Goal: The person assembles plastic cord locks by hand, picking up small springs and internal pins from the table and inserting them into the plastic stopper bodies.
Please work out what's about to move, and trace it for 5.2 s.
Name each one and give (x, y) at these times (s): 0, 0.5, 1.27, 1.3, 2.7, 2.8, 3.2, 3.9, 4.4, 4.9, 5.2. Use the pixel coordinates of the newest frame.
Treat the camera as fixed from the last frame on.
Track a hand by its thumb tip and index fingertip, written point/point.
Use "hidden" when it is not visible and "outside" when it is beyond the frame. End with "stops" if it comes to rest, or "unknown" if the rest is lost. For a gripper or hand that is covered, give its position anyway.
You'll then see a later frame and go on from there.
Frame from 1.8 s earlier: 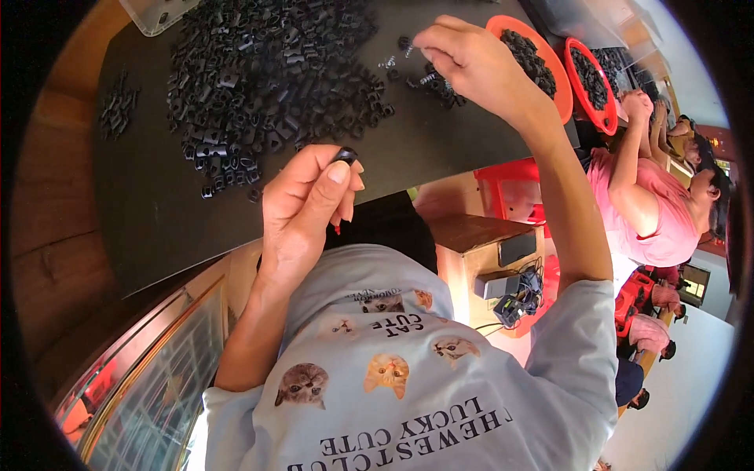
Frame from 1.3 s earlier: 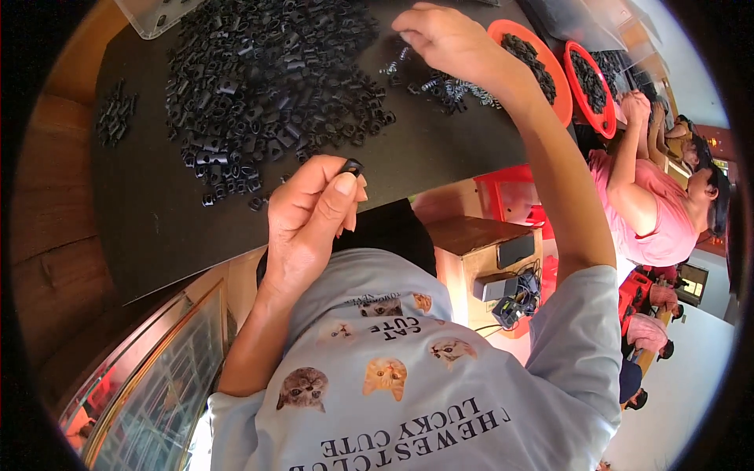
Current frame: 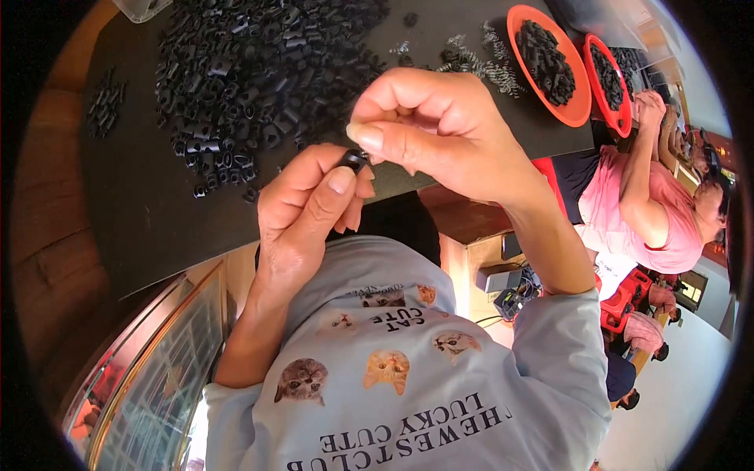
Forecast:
black plastic cord lock body: (353, 160) (341, 157) (353, 161) (352, 161) (362, 166) (362, 164) (366, 171) (370, 172) (367, 174) stops
small black plastic pin: (410, 20) (410, 20) hidden hidden (372, 152) (375, 152) (377, 160) (381, 163) (388, 182) (377, 184) (373, 182)
left hand: (341, 166)/(364, 170) (329, 165)/(355, 167) (341, 169)/(363, 175) (341, 169)/(363, 175) (352, 169)/(371, 178) (352, 169)/(371, 178) (354, 177)/(371, 181) (358, 181)/(372, 187) unknown
right hand: (363, 135)/(367, 140) (374, 174)/(356, 153) (423, 12)/(426, 6) (417, 13)/(422, 5) (394, 154)/(398, 156) (396, 153)/(400, 154) (395, 160)/(400, 159) (400, 165)/(409, 166) (407, 185)/(412, 184) (398, 187)/(399, 188) (395, 183)/(396, 183)

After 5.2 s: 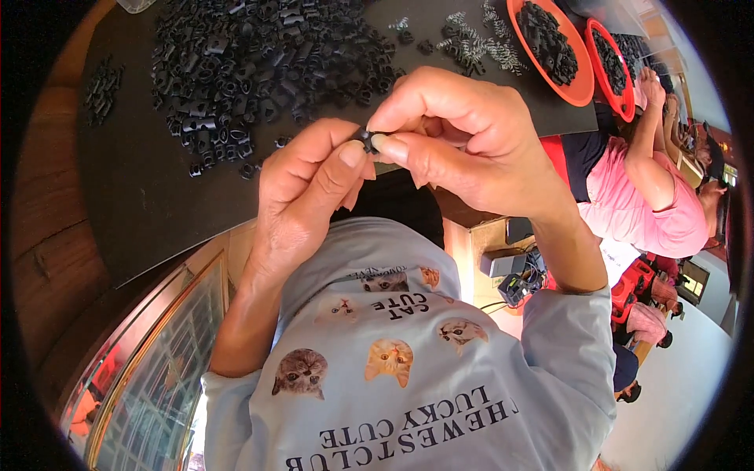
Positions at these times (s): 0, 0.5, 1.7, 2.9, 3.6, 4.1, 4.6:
small black plastic pin: (372, 141) (374, 125) (380, 124) hidden hidden hidden hidden
left hand: (353, 147)/(374, 136) (355, 141)/(373, 148) (361, 144)/(381, 144) (351, 132)/(372, 134) (317, 131)/(345, 140) unknown
right hand: (395, 143)/(396, 143) (395, 125)/(398, 127) (398, 123)/(402, 127) (370, 161)/(399, 129) (393, 138)/(439, 127) (391, 127)/(433, 106) (517, 48)/(535, 31)

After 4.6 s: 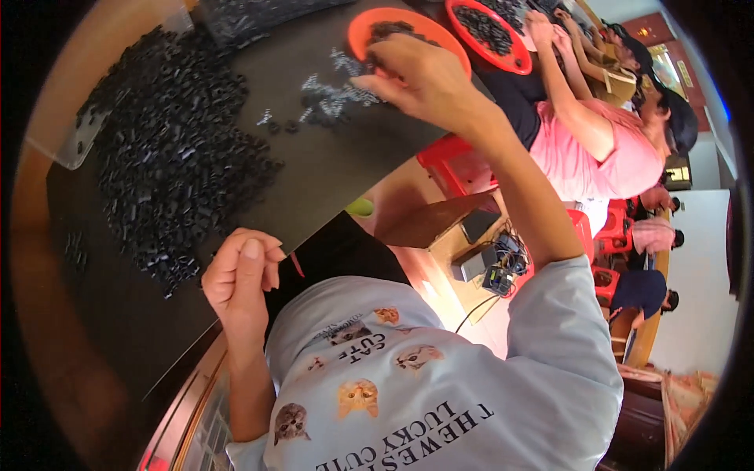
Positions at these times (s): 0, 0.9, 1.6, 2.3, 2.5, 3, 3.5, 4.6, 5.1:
black plastic cord lock body: hidden hidden hidden (268, 148) (269, 179) (263, 230) (258, 235) (273, 236) (273, 236)
left hand: (247, 240)/(270, 248) (254, 243)/(275, 249) (265, 242)/(281, 247) (264, 234)/(278, 236) (266, 234)/(281, 235) (265, 240)/(278, 243) (256, 244)/(274, 247) (275, 245)/(279, 249) (274, 245)/(277, 249)
right hand: (364, 82)/(375, 55) (322, 93)/(314, 78) (249, 102)/(241, 90) (279, 146)/(275, 138) (283, 178)/(275, 167) (284, 225)/(264, 220) (295, 245)/(264, 229) (319, 111)/(311, 96) (302, 92)/(293, 89)

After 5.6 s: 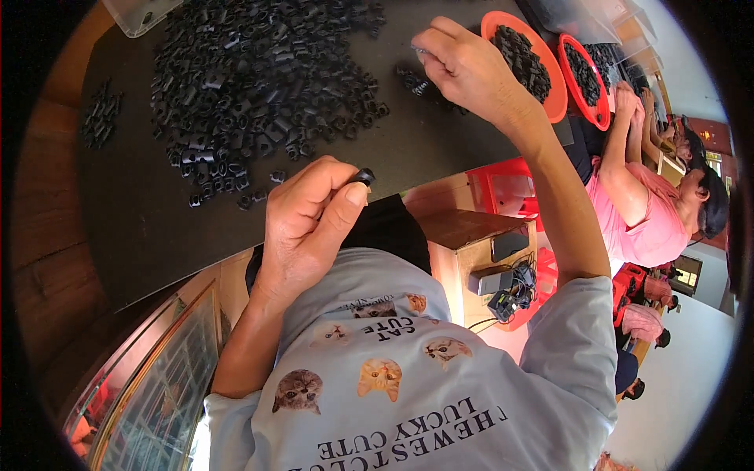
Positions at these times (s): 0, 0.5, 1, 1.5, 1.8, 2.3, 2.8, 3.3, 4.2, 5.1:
small metal spring: (419, 53) (413, 61) (405, 71) (401, 85) (385, 59) (403, 55) (418, 51) (430, 49) hidden hidden
left hand: (362, 188)/(356, 195) (364, 186)/(357, 193) (346, 182)/(354, 191) (289, 86)/(268, 96) (364, 56)/(353, 93) (374, 24)/(383, 57) (403, 33)/(408, 57) (415, 44)/(409, 70) (507, 257)/(514, 251) (576, 298)/(583, 277)
right hand: (428, 56)/(426, 46) (419, 59)/(437, 61) (417, 83)/(423, 76) (411, 100)/(413, 91) (395, 82)/(409, 77) (402, 53)/(426, 74) (424, 36)/(427, 71) (442, 54)/(448, 51) outside unknown

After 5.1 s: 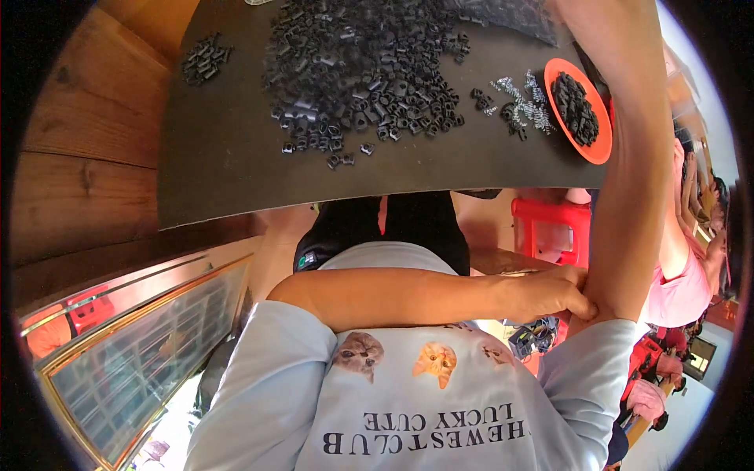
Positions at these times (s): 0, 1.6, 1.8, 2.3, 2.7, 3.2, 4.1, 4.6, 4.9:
small metal spring: hidden (482, 142) (482, 145) (471, 146) (471, 147) (445, 139) hidden hidden hidden
black plastic cord lock body: hidden hidden hidden hidden hidden (414, 142) (418, 168) (447, 167) (447, 158)
left hand: (600, 316)/(608, 303) (349, 117)/(359, 101) (351, 107)/(359, 95) (337, 121)/(347, 104) (366, 106)/(373, 97) (409, 151)/(422, 110) (416, 177)/(420, 129) (442, 171)/(443, 176) (441, 161)/(439, 170)
right hand: outside (489, 145)/(495, 141) (489, 148)/(495, 143) (479, 149)/(484, 144) (479, 149)/(483, 146) (458, 132)/(455, 137) (428, 185)/(427, 161) (483, 157)/(485, 136) (486, 92)/(486, 81)

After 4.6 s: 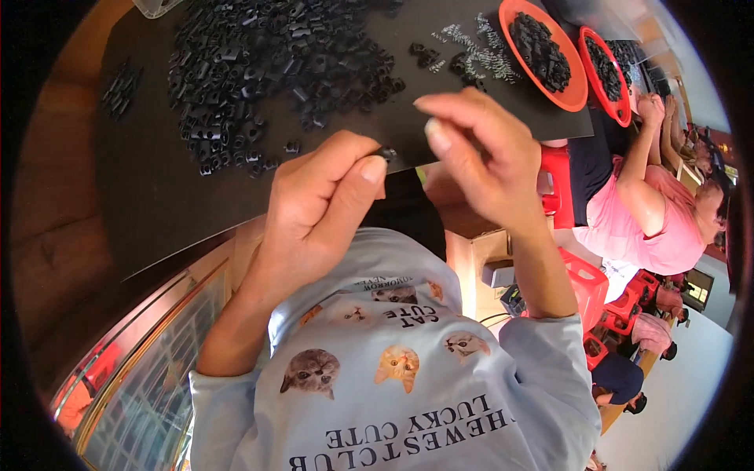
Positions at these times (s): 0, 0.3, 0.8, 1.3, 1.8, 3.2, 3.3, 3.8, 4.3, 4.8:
black plastic cord lock body: (384, 154) (385, 141) (375, 136) (372, 132) (366, 128) (366, 128) (365, 126) (364, 122) (375, 116) (375, 119)
small black plastic pin: hidden hidden hidden hidden (387, 106) (374, 123) (372, 121) (364, 109) (377, 104) hidden
left hand: (375, 163)/(383, 163) (376, 147)/(378, 156) (364, 140)/(374, 147) (361, 137)/(371, 150) (357, 132)/(375, 140) (362, 127)/(375, 149) (362, 127)/(375, 148) (354, 122)/(372, 142) (360, 119)/(379, 119) (366, 118)/(383, 119)
right hand: (430, 131)/(428, 106) (430, 48)/(428, 35) (420, 35)/(413, 23) (418, 40)/(415, 31) (398, 106)/(395, 99) (394, 123)/(391, 129) (395, 123)/(393, 126) (378, 120)/(373, 104) (381, 140)/(386, 97) (376, 137)/(384, 100)

